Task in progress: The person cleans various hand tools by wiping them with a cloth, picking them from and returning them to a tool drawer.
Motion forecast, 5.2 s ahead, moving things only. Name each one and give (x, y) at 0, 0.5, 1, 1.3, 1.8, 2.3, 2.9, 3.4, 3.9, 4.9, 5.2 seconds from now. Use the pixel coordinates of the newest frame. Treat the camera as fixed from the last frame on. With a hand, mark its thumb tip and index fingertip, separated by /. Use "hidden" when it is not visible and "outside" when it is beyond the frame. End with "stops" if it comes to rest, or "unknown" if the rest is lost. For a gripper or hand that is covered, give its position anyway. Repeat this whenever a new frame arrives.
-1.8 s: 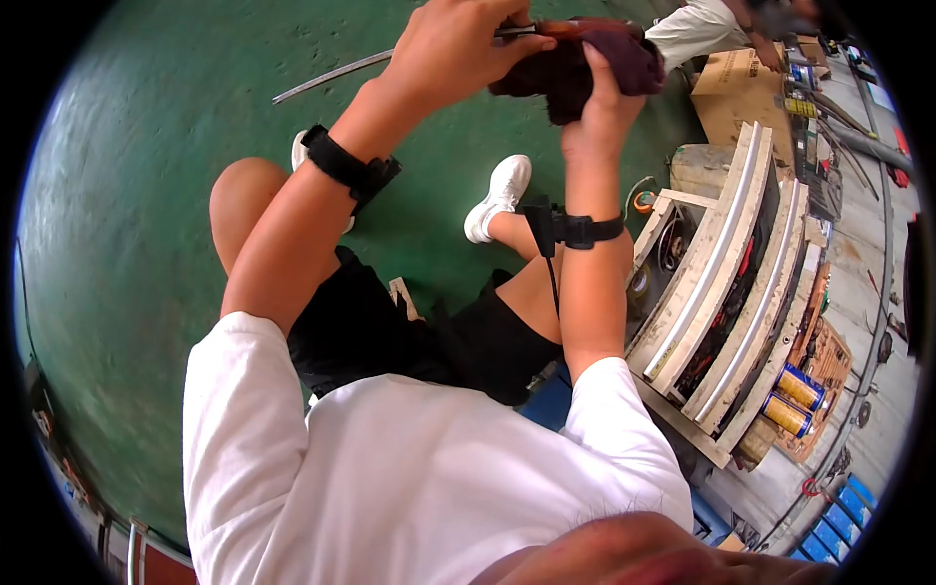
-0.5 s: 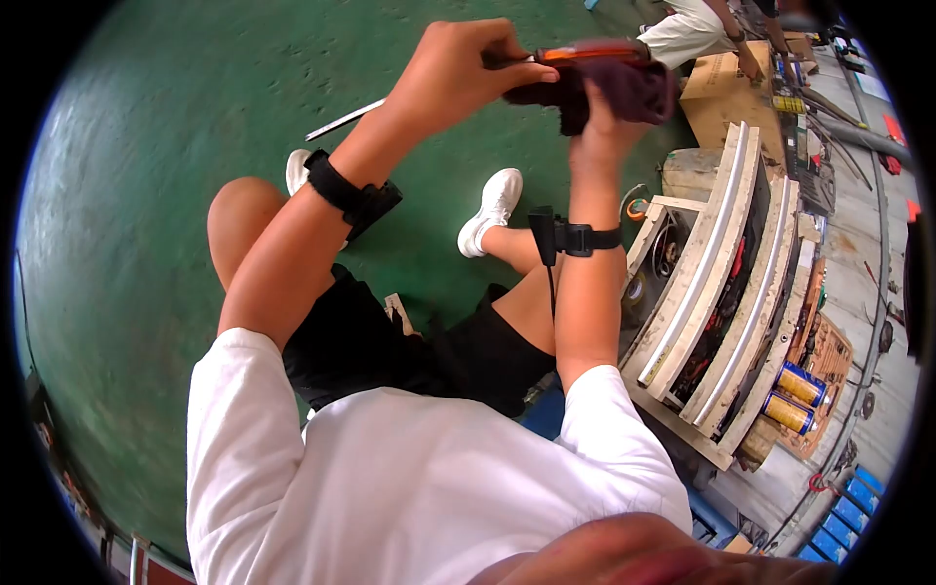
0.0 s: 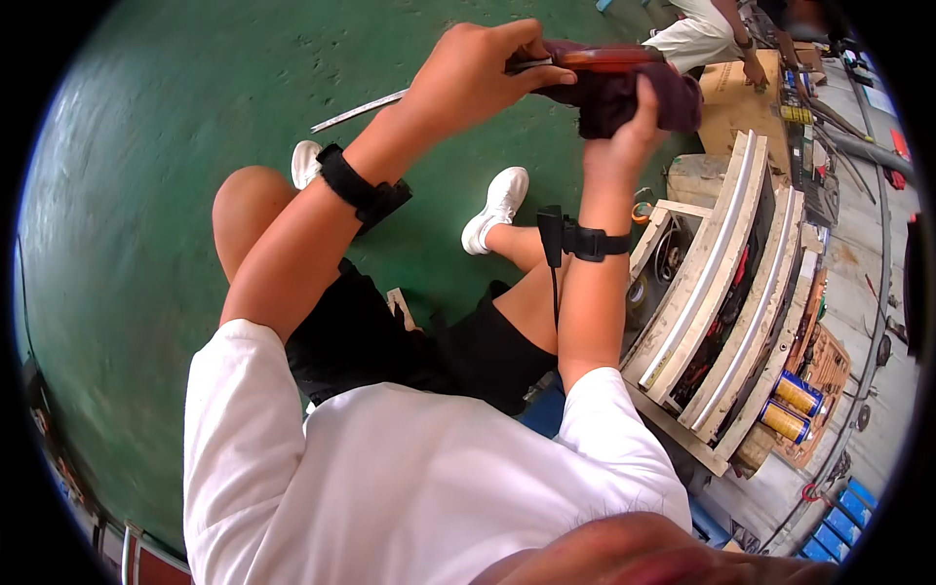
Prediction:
long screwdriver with red-orange handle: (509, 67) (519, 74) (481, 34) (490, 26) (502, 49) (472, 38) (471, 39) (456, 52) (453, 54) (470, 59) (474, 62)
dark maroon cloth: (622, 91) (630, 90) (616, 88) (571, 103) (592, 99) (598, 90) (579, 94) (596, 83) (567, 82) (565, 85) (588, 85)
left hand: (569, 77)/(531, 57) (572, 82)/(544, 95) (543, 68)/(503, 65) (536, 62)/(498, 34) (572, 73)/(533, 70) (533, 78)/(485, 52) (515, 63)/(491, 40) (527, 69)/(490, 47) (514, 67)/(493, 48) (526, 62)/(517, 45) (534, 64)/(522, 47)
right hand: (625, 77)/(652, 61) (612, 76)/(652, 56) (595, 86)/(640, 60) (600, 73)/(610, 57) (600, 103)/(630, 57) (579, 84)/(613, 58) (576, 82)/(596, 62) (559, 82)/(594, 60) (560, 81)/(593, 50) (567, 73)/(581, 53) (588, 73)/(608, 55)

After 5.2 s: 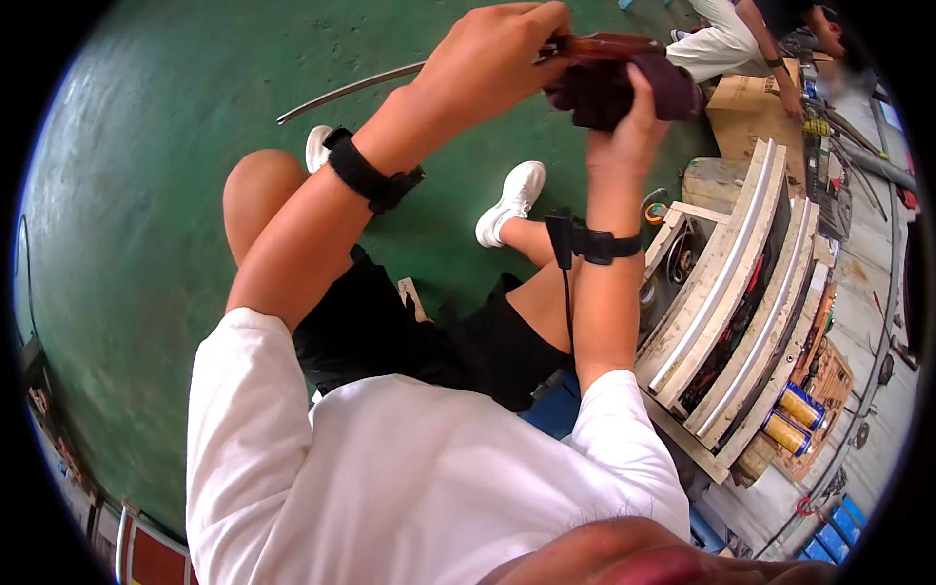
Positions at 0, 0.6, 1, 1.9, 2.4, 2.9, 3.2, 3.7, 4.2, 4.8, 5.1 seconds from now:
long screwdriver with red-orange handle: (505, 53) (519, 69) (552, 78) (565, 87) (561, 107) (611, 108) (631, 86) (613, 94) (538, 64) (486, 58) (515, 32)
dark maroon cloth: (617, 83) (596, 83) (640, 93) (620, 82) (607, 73) (651, 77) (644, 90) (606, 92) (552, 93) (523, 106) (556, 97)
left hand: (567, 59)/(555, 41) (553, 69)/(540, 48) (585, 75)/(577, 56) (577, 88)/(565, 64) (574, 108)/(563, 75) (600, 150)/(551, 136) (601, 113)/(554, 115) (530, 151)/(536, 109) (610, 31)/(555, 49) outside unknown
right hand: (619, 71)/(639, 55) (588, 70)/(620, 52) (654, 77)/(663, 64) (599, 73)/(643, 51) (582, 81)/(631, 37) (710, 107)/(705, 75) (677, 99)/(649, 60) (616, 88)/(640, 60) (482, 95)/(524, 46) (497, 122)/(506, 98) (524, 109)/(542, 73)

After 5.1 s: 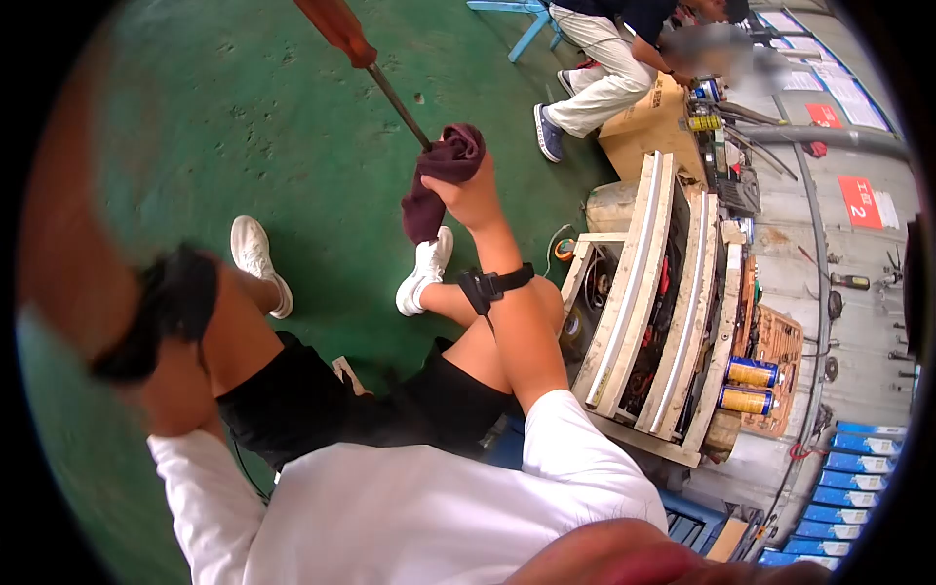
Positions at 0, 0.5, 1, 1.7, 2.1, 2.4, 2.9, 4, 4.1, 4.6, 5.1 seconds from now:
long screwdriver with red-orange handle: (405, 116) (385, 85) (440, 57) (401, 84) (348, 29) (421, 88) (432, 99) (396, 97) (395, 100) (373, 120) (377, 121)
dark maroon cloth: (445, 168) (441, 146) (463, 139) (418, 159) (422, 158) (521, 119) (545, 135) (534, 130) (477, 141) (438, 153) (446, 150)
right hand: (419, 184)/(431, 149) (413, 153)/(421, 141) (441, 139)/(450, 139) (394, 179)/(409, 129) (427, 151)/(434, 129) (561, 136)/(547, 96) (540, 131)/(554, 110) (510, 132)/(540, 109) (474, 139)/(484, 109) (440, 149)/(443, 125) (449, 147)/(459, 121)

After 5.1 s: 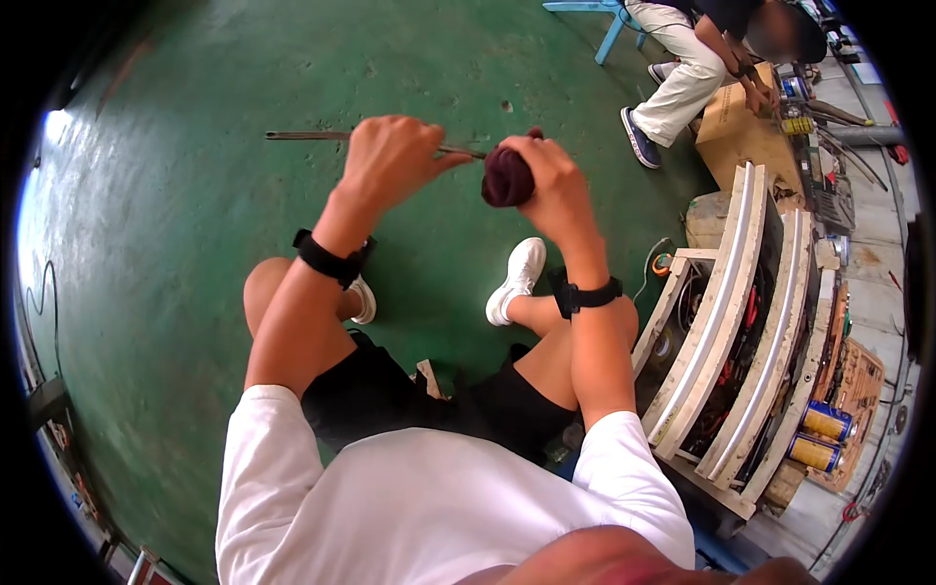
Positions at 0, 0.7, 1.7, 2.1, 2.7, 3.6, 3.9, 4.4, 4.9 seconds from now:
long screwdriver with red-orange handle: (436, 148) (432, 146) (437, 152) (446, 152) (469, 134) (475, 134) (476, 132) (480, 138) (486, 140)
dark maroon cloth: (507, 174) (498, 164) (534, 163) (517, 170) (567, 147) (562, 158) (588, 156) (574, 163) (563, 164)
left hand: (466, 156)/(413, 151) (457, 154)/(408, 157) (455, 158)/(403, 162) (473, 159)/(424, 162) (487, 143)/(451, 135) (483, 140)/(463, 131) (481, 135)/(453, 130) (487, 146)/(460, 143) (493, 148)/(464, 141)
right hand: (512, 170)/(517, 144) (508, 166)/(507, 135) (543, 171)/(545, 140) (528, 168)/(529, 136) (591, 127)/(586, 114) (575, 137)/(572, 125) (586, 141)/(596, 130) (574, 144)/(581, 131) (557, 145)/(577, 129)

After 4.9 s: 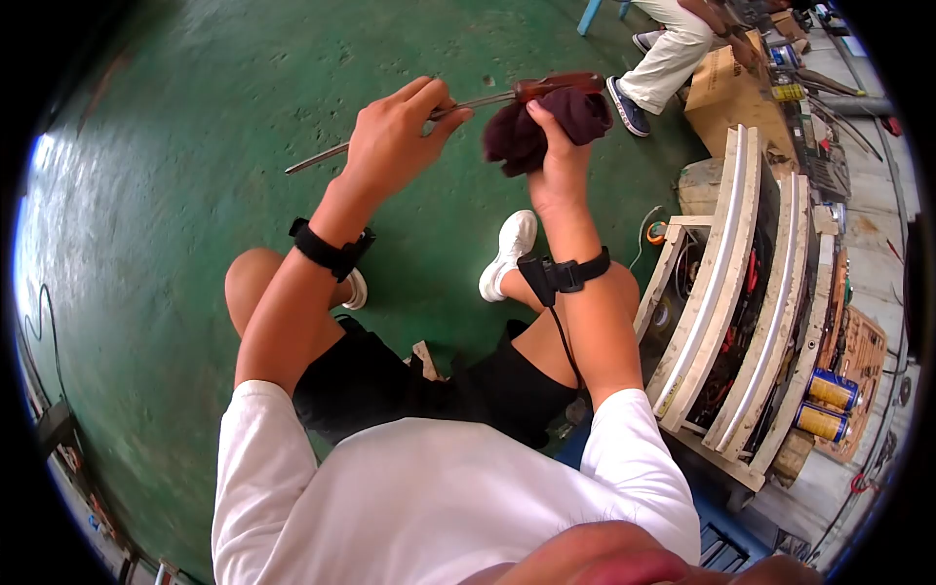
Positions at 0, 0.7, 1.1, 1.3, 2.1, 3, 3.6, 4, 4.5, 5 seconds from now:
long screwdriver with red-orange handle: (461, 105) (490, 123) (496, 134) (493, 132) (481, 135) (439, 128) (430, 121) (407, 130) (474, 72) (427, 67)
dark maroon cloth: (544, 126) (529, 118) (540, 119) (562, 116) (553, 112) (551, 127) (575, 144) (521, 152) (564, 125) (484, 134)
left hand: (469, 112)/(438, 107) (489, 130)/(469, 138) (498, 135)/(470, 171) (493, 133)/(458, 162) (489, 113)/(458, 151) (456, 124)/(432, 134) (447, 123)/(421, 128) (444, 132)/(407, 135) (428, 98)/(409, 88) (465, 111)/(467, 105)
right hand: (536, 106)/(558, 90) (553, 103)/(555, 86) (545, 110)/(541, 86) (565, 101)/(574, 85) (567, 107)/(563, 83) (537, 103)/(558, 93) (555, 149)/(581, 105) (516, 173)/(512, 134) (554, 124)/(571, 105) (457, 143)/(475, 116)

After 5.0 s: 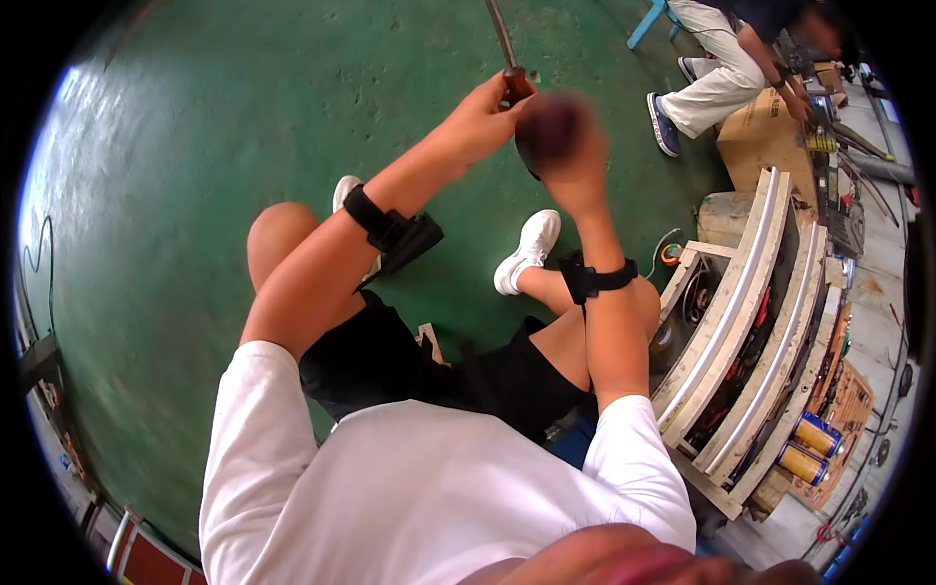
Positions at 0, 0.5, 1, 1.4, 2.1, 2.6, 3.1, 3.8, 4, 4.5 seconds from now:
long screwdriver with red-orange handle: (506, 51) (579, 88) (581, 109) (573, 120) (568, 117) (604, 124) (593, 119) (599, 123) stops
dark maroon cloth: (550, 129) (596, 119) (576, 118) (623, 120) (572, 125) (682, 135) (629, 126) (645, 128) (658, 139) (672, 146)
left hand: (537, 103)/(537, 97) (547, 139)/(535, 133) (537, 149)/(519, 139) (536, 143)/(505, 145) (524, 145)/(498, 130) (511, 142)/(501, 124) (531, 153)/(497, 141) (529, 149)/(494, 142) (527, 152)/(492, 147) (518, 136)/(491, 132)
right hand: (522, 132)/(544, 110) (649, 130)/(616, 98) (593, 106)/(604, 86) (637, 107)/(632, 92) (604, 109)/(603, 93) (710, 131)/(713, 119) (655, 114)/(661, 100) (667, 120)/(670, 105) (667, 125)/(670, 113) (692, 140)/(687, 118)

